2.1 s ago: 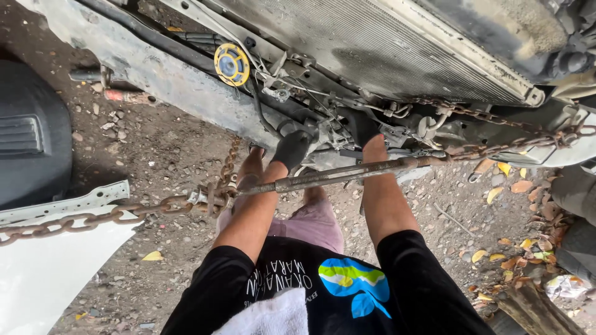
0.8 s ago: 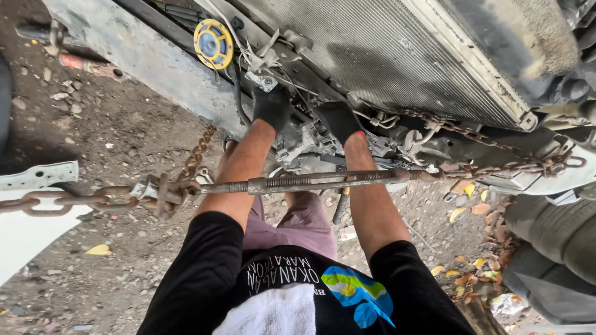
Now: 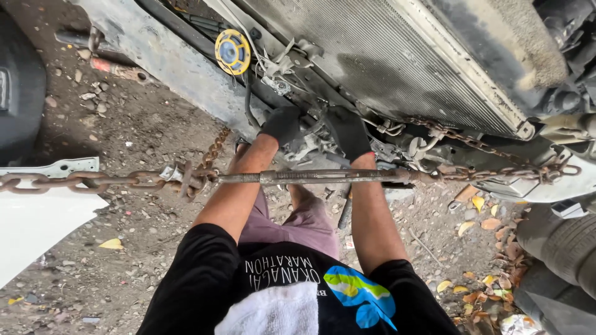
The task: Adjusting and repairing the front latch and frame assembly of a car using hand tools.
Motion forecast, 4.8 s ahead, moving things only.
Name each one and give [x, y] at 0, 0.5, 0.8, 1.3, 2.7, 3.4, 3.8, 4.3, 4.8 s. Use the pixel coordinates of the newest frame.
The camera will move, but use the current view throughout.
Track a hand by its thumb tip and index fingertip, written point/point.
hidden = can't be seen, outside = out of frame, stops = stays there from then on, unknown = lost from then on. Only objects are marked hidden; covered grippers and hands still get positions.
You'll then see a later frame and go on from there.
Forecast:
gray metal hood latch assembly: [310, 142] [312, 135] [315, 139] [320, 135] [267, 110] [284, 91] [277, 91] [275, 104] [279, 104]
left hand: [298, 122]/[300, 119] [280, 121]/[281, 116] [297, 113]/[289, 119] [309, 113]/[309, 114] [257, 130]/[259, 121] [257, 107]/[259, 98] [265, 112]/[264, 100] [274, 204]/[278, 195] [264, 117]/[279, 69]
right hand: [329, 120]/[326, 113] [329, 128]/[330, 118] [332, 127]/[331, 118] [343, 125]/[339, 118] [286, 118]/[291, 102] [303, 94]/[301, 90] [298, 106]/[297, 101] [295, 112]/[295, 102] [296, 113]/[296, 103]

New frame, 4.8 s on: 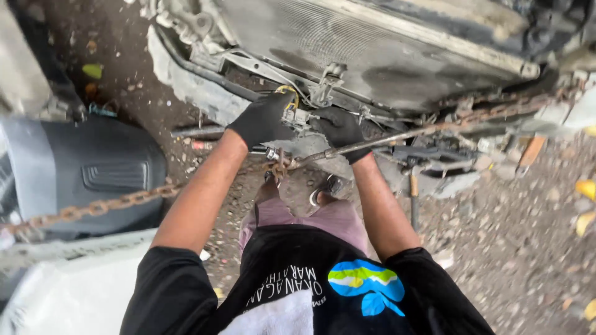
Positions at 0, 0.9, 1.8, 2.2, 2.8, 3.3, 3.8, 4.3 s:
gray metal hood latch assembly: [300, 118] [313, 124] [310, 119] [310, 116] [323, 90] [325, 89] [321, 86] [316, 97]
left hand: [290, 129]/[290, 92] [294, 130]/[298, 106] [283, 126]/[296, 99] [286, 125]/[299, 98] [296, 98]/[309, 70] [303, 95]/[313, 67] [305, 91]/[312, 64] [295, 101]/[307, 78]
right hand: [316, 122]/[315, 116] [321, 161]/[319, 150] [325, 129]/[322, 126] [329, 127]/[326, 123] [338, 100]/[333, 97] [344, 94]/[332, 88] [341, 88]/[327, 87] [331, 107]/[322, 100]

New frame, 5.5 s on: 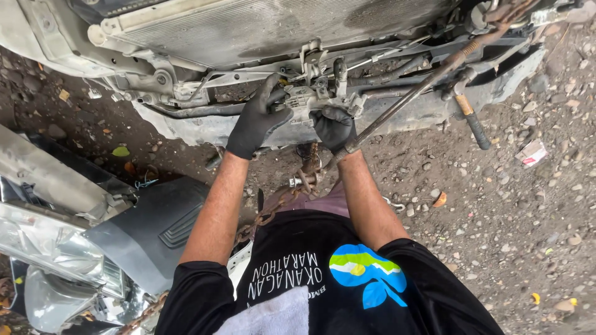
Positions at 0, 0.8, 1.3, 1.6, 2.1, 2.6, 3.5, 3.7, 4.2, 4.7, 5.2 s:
gray metal hood latch assembly: [310, 100] [309, 99] [309, 99] [304, 98] [302, 93] [321, 88] [322, 72] [321, 71] [322, 72] [327, 82] [329, 83]
left hand: [289, 113]/[276, 73] [286, 116]/[268, 79] [285, 130]/[275, 84] [283, 123]/[271, 82] [269, 103]/[272, 83] [301, 84]/[302, 67] [304, 66]/[306, 59] [304, 66]/[307, 61] [304, 72]/[303, 63] [308, 98]/[302, 84] [307, 93]/[301, 89]
right hand: [329, 112]/[326, 107] [332, 105]/[327, 99] [337, 106]/[327, 91] [326, 105]/[313, 87] [309, 102]/[305, 100] [311, 97]/[303, 96] [312, 87]/[311, 83] [308, 92]/[305, 86] [309, 94]/[310, 86] [331, 95]/[326, 86] [337, 103]/[333, 95]

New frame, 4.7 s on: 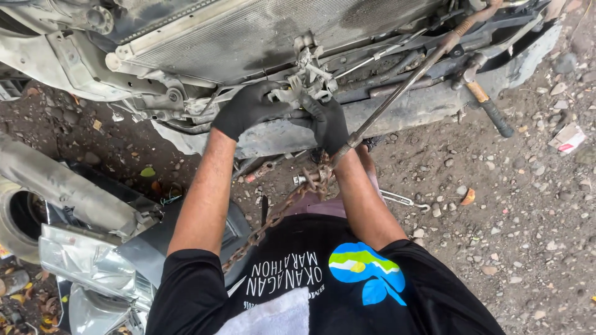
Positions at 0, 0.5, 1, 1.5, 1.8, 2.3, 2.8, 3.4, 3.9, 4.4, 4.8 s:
gray metal hood latch assembly: [303, 86] [307, 87] [308, 82] [310, 78] [310, 75] [307, 71] [305, 71] [309, 72] [322, 99] [323, 106] [318, 119]
left hand: [285, 104]/[281, 91] [284, 99]/[281, 96] [291, 109]/[283, 86] [301, 108]/[288, 80] [300, 105]/[287, 80] [296, 100]/[282, 74] [291, 98]/[277, 73] [299, 98]/[282, 60] [310, 120]/[284, 73] [314, 123]/[276, 77] [301, 133]/[300, 113]
right hand: [307, 98]/[304, 90] [318, 105]/[314, 98] [301, 114]/[294, 107] [315, 84]/[295, 80] [307, 88]/[297, 82] [304, 80]/[306, 93] [306, 79]/[297, 91] [318, 97]/[322, 104] [338, 116]/[343, 73] [342, 122]/[340, 94] [333, 82]/[334, 72]

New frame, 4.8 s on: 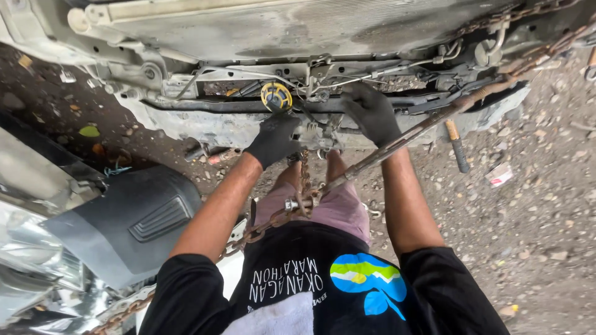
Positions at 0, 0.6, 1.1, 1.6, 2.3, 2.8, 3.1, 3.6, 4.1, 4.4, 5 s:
gray metal hood latch assembly: [317, 133] [305, 110] [304, 111] [302, 109] [303, 108] [303, 107] [305, 98] [308, 97] [311, 91] [336, 92] [336, 92]
claw hammer with wooden handle: [592, 58] [592, 58] [592, 58] [592, 58] [592, 58] [592, 58] [592, 58] [592, 58] [592, 58] [592, 58] outside
left hand: [297, 144]/[299, 123] [301, 111]/[295, 98] [326, 57]/[312, 53] [323, 56]/[311, 57] [328, 70]/[312, 51] [316, 65]/[320, 50] [323, 64]/[322, 47] [338, 47]/[326, 38] [330, 42]/[331, 40] [337, 38]/[330, 19] [310, 101]/[299, 98]
right hand: [343, 105]/[345, 93] [302, 94]/[302, 94] [299, 102]/[300, 93] [302, 100]/[306, 95] [291, 85]/[304, 81] [296, 93]/[302, 79] [324, 66]/[306, 78] [312, 72]/[304, 80] [317, 69]/[310, 78] [401, 74]/[391, 79] [585, 48]/outside

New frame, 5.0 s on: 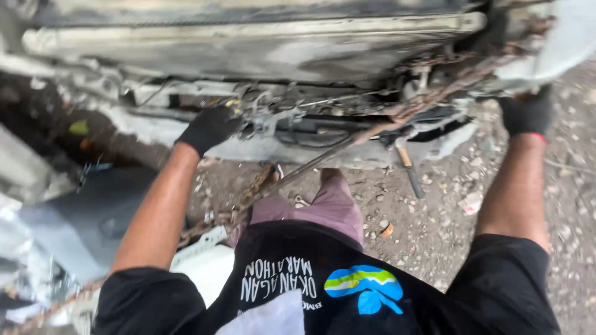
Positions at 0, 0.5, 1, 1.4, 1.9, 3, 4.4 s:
gray metal hood latch assembly: [263, 121] [263, 121] [263, 121] [263, 121] [263, 121] [263, 121] [280, 117]
claw hammer with wooden handle: [520, 135] [537, 164] [318, 162] [285, 159] [259, 130] [270, 146] [241, 85]
left hand: [241, 123]/[233, 119] [247, 107]/[234, 80] [247, 83]/[242, 87] [264, 74]/[254, 80] [268, 81]/[256, 80] [248, 92]/[238, 74] [261, 112]/[277, 122]
right hand: [510, 100]/[542, 83] [503, 161]/[499, 170] [329, 170]/[332, 177] [305, 164]/[306, 162] [279, 119]/[277, 124] [287, 127]/[286, 124] [267, 88]/[277, 78]

